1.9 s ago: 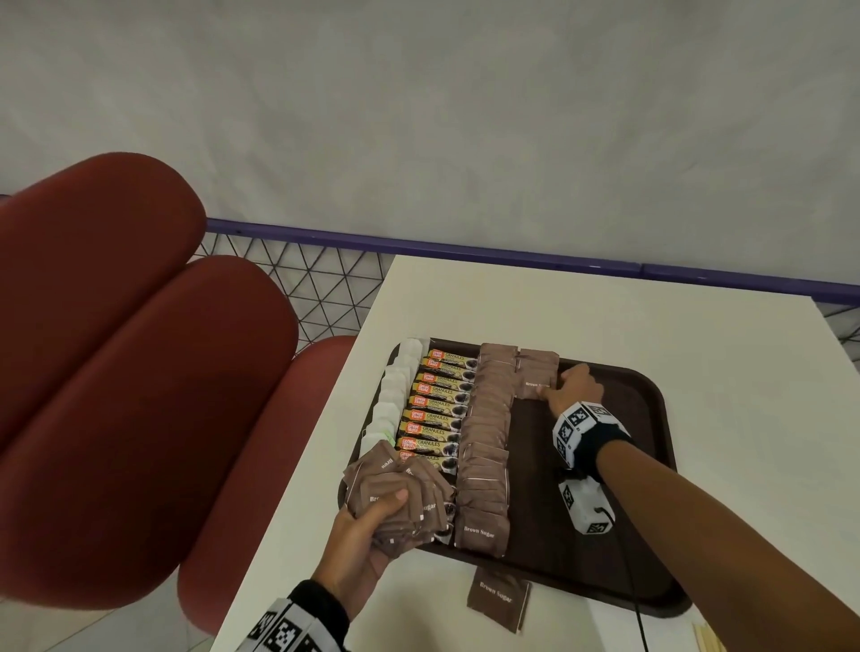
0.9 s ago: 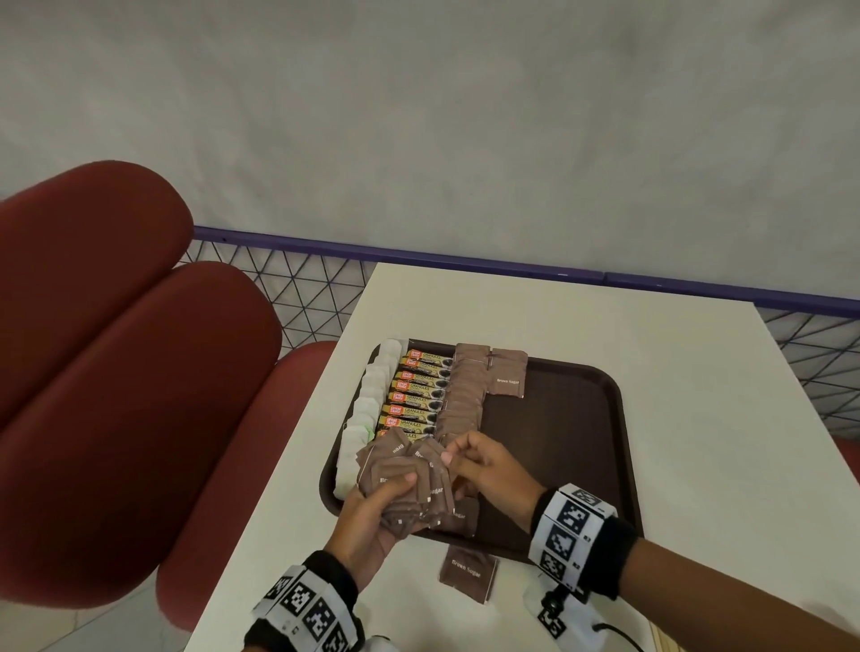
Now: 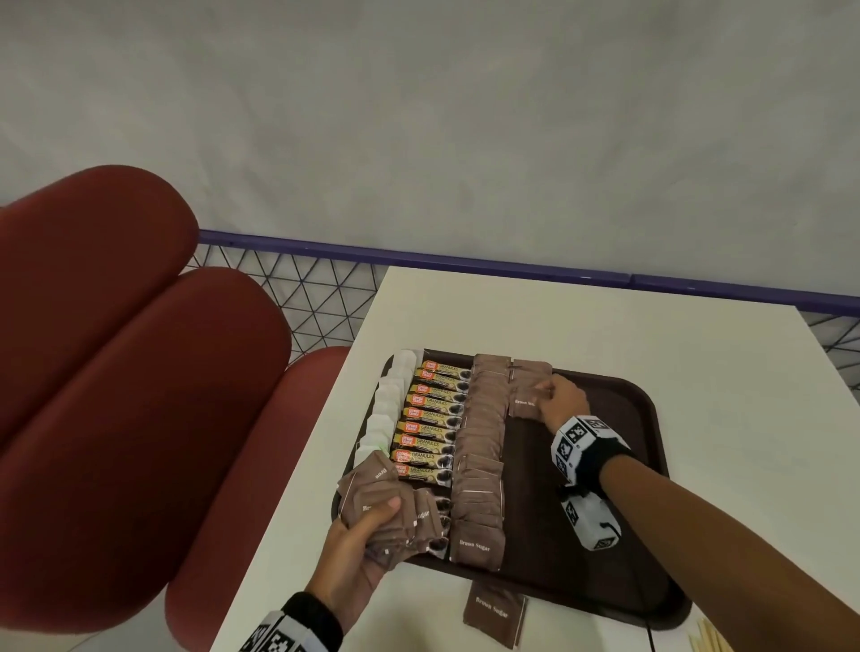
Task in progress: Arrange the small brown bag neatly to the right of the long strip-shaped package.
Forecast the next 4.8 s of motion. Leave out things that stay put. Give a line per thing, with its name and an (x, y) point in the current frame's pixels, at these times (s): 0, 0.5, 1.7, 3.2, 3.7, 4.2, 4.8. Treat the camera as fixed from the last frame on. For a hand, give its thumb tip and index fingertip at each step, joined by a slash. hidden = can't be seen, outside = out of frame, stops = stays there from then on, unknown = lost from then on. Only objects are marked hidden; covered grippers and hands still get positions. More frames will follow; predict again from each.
stack of brown sugar packets: (390, 509) (389, 511) (427, 534) (404, 527) (430, 532) (437, 532) (415, 525)
brown sugar packet: hidden hidden (490, 447) (524, 408) (535, 420) (535, 420) hidden
brown sugar packet: hidden hidden hidden hidden hidden (462, 486) (526, 431)
left hand: (404, 509)/(407, 481) (401, 510)/(408, 483) (441, 528)/(448, 507) (417, 517)/(423, 495) (445, 508)/(455, 493) (447, 529)/(454, 498) (426, 512)/(429, 489)
right hand: (539, 400)/(537, 393) (536, 397)/(550, 378) (495, 437)/(498, 427) (520, 405)/(521, 382) (434, 522)/(439, 485) (461, 492)/(469, 476) (529, 430)/(537, 433)

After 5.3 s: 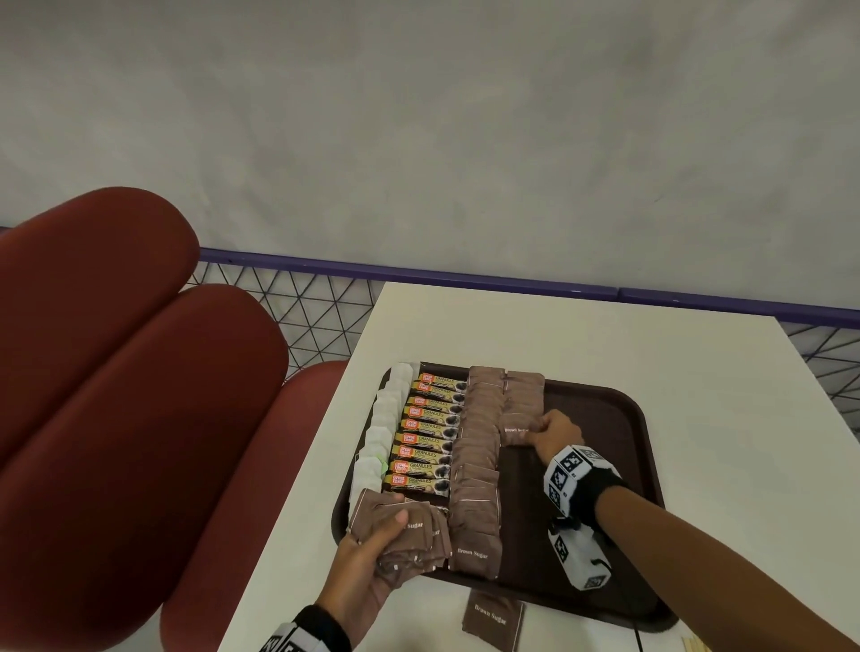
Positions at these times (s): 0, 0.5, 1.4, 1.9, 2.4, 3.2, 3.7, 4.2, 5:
stack of brown sugar packets: (402, 532) (398, 533) (420, 531) (419, 540) (383, 542) (380, 538) (410, 536) (434, 542) (396, 535)
brown sugar packet: hidden hidden (441, 518) (476, 493) (522, 435) (518, 433) (522, 441) (522, 441) hidden
brown sugar packet: hidden hidden hidden hidden hidden hidden (421, 523) (449, 520) (518, 439)
left hand: (409, 519)/(412, 499) (407, 536)/(417, 510) (434, 528)/(437, 501) (428, 539)/(431, 509) (393, 539)/(398, 514) (390, 538)/(397, 509) (424, 540)/(423, 509) (448, 550)/(453, 518) (396, 543)/(411, 513)
right hand: (521, 435)/(538, 433) (521, 426)/(539, 423) (452, 496)/(460, 495) (482, 496)/(497, 492) (535, 445)/(539, 440) (530, 432)/(547, 427) (462, 485)/(465, 478) (455, 525)/(463, 519) (527, 446)/(534, 438)

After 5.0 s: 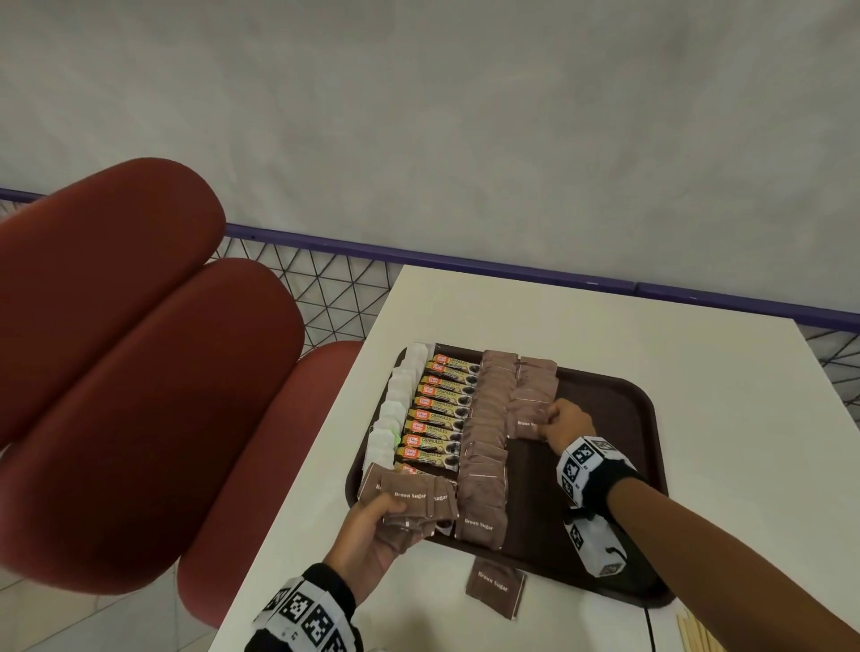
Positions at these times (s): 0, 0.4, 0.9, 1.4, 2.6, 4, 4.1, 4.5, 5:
stack of brown sugar packets: (408, 500) (406, 493) (423, 489) (429, 500) (408, 494) (423, 501) (423, 501) (417, 498) (395, 492)
brown sugar packet: hidden hidden hidden (453, 488) (527, 427) (532, 436) (532, 436) hidden hidden
brown sugar packet: hidden hidden hidden hidden (430, 485) (469, 488) (477, 485) (531, 446) (528, 439)
left hand: (408, 507)/(423, 481) (410, 504)/(417, 472) (431, 502)/(438, 476) (453, 507)/(454, 478) (422, 509)/(421, 478) (450, 505)/(455, 480) (447, 509)/(456, 485) (432, 497)/(436, 476) (408, 490)/(405, 467)
right hand: (536, 429)/(544, 421) (533, 429)/(550, 417) (512, 438)/(516, 435) (455, 490)/(473, 468) (527, 434)/(538, 427) (472, 491)/(485, 490) (477, 488)/(487, 484) (536, 455)/(544, 452) (530, 445)/(537, 441)

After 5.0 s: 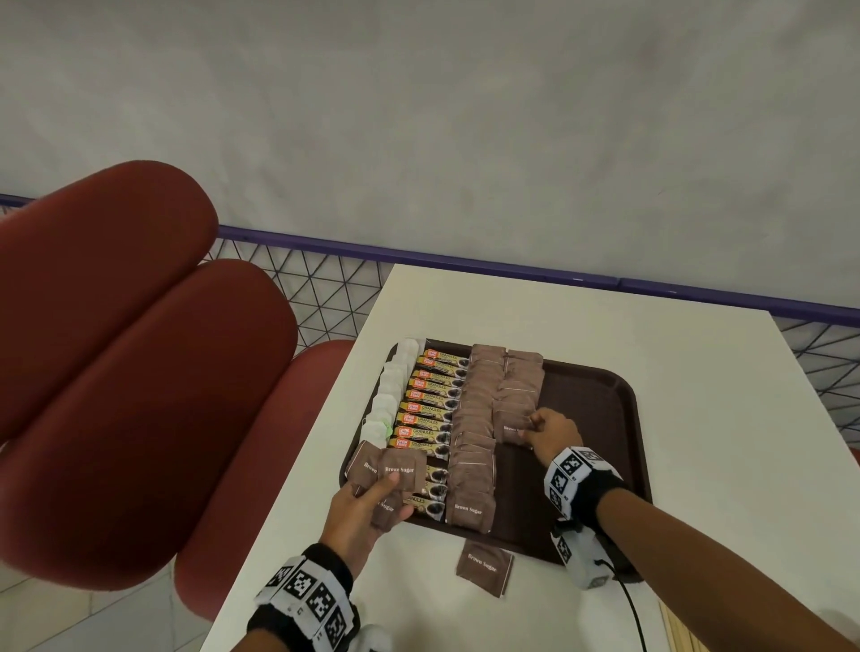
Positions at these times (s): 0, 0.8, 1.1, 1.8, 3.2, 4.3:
stack of brown sugar packets: (387, 479) (398, 479) (424, 479) (413, 498) (429, 497) (398, 494)
brown sugar packet: (402, 469) (418, 475) (447, 475) (531, 443) (522, 441) hidden
brown sugar packet: hidden hidden hidden hidden (469, 496) (517, 451)
left hand: (399, 476)/(397, 455) (409, 483)/(408, 466) (437, 483)/(437, 465) (418, 500)/(430, 479) (450, 507)/(441, 471) (409, 488)/(410, 473)
right hand: (517, 433)/(524, 429) (518, 422)/(534, 407) (468, 456)/(471, 446) (542, 444)/(541, 443) (480, 468)/(465, 449) (526, 446)/(531, 423)

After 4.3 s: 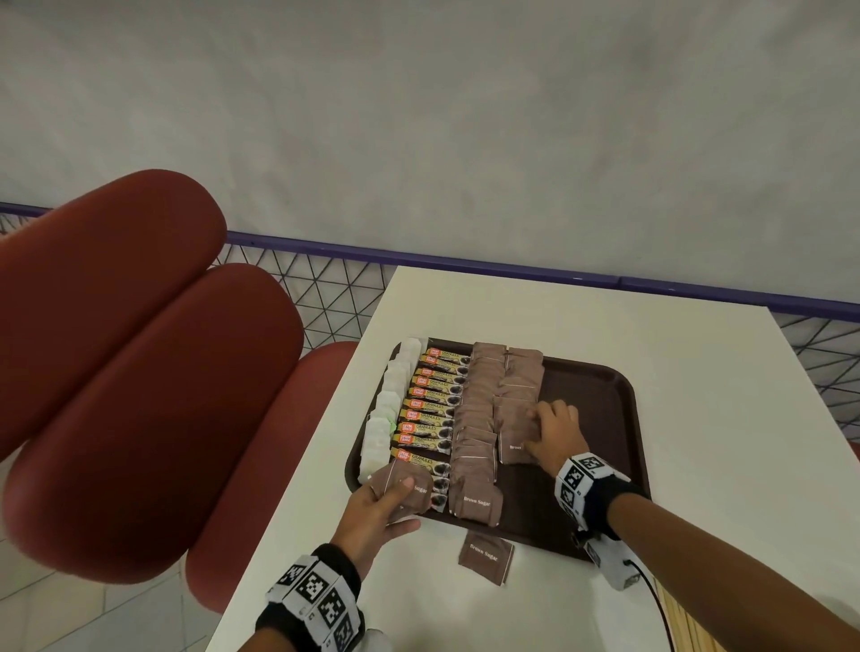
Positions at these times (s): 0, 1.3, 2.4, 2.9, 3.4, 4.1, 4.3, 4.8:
stack of brown sugar packets: (402, 485) (416, 480) (433, 476) (445, 471) (475, 476) (520, 471) (514, 475) (515, 478)
brown sugar packet: hidden (430, 481) (515, 464) (515, 462) hidden hidden hidden hidden
left hand: (412, 479)/(413, 465) (419, 481)/(418, 458) (435, 467)/(434, 455) (441, 469)/(442, 460) (459, 475)/(458, 467) (442, 512)/(442, 504) (451, 531)/(452, 522) (484, 551)/(447, 539)
right hand: (527, 440)/(531, 417) (503, 416)/(502, 394) (524, 458)/(525, 446) (523, 458)/(527, 436) (491, 454)/(489, 446) (543, 477)/(535, 471) (533, 475)/(526, 466) (531, 479)/(532, 451)

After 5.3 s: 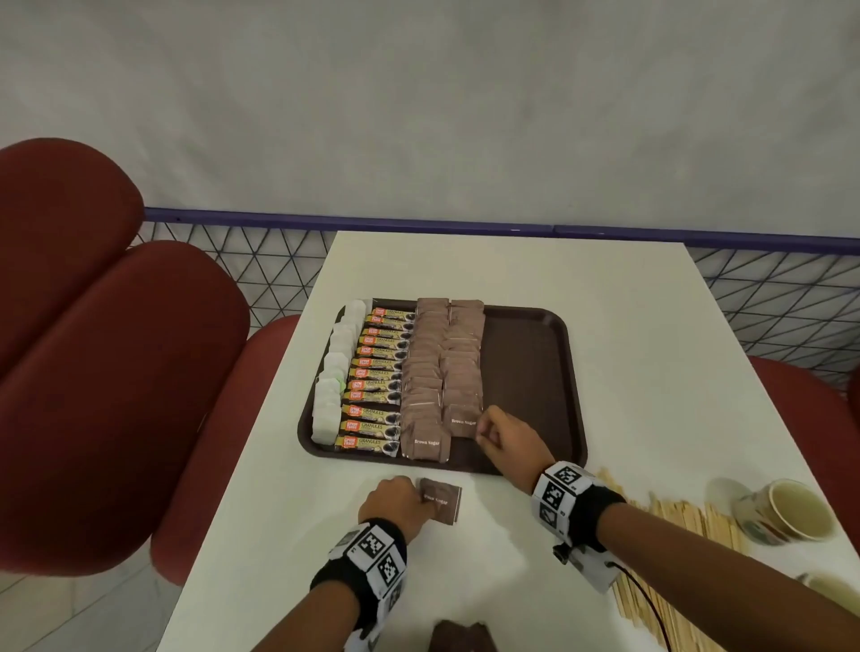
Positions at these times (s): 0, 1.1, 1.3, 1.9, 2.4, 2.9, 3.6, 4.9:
brown sugar packet: (439, 501) (361, 535) (362, 520) (387, 486) (381, 473) (383, 473) (394, 462) (389, 465)
brown sugar packet: (462, 637) (426, 557) (409, 526) (434, 477) (468, 424) (464, 432) hidden hidden
brown sugar packet: hidden hidden hidden hidden hidden hidden (419, 460) (465, 439)
left hand: (431, 498)/(412, 499) (365, 525)/(350, 532) (360, 508)/(369, 491) (406, 486)/(405, 470) (393, 476)/(388, 456) (384, 475)/(383, 459) (406, 467)/(398, 445) (384, 460)/(386, 449)
right hand: (479, 436)/(483, 433) (432, 572)/(433, 544) (417, 537)/(417, 506) (439, 485)/(425, 456) (476, 425)/(480, 417) (470, 431)/(474, 422) (432, 443)/(432, 425) (473, 434)/(482, 419)

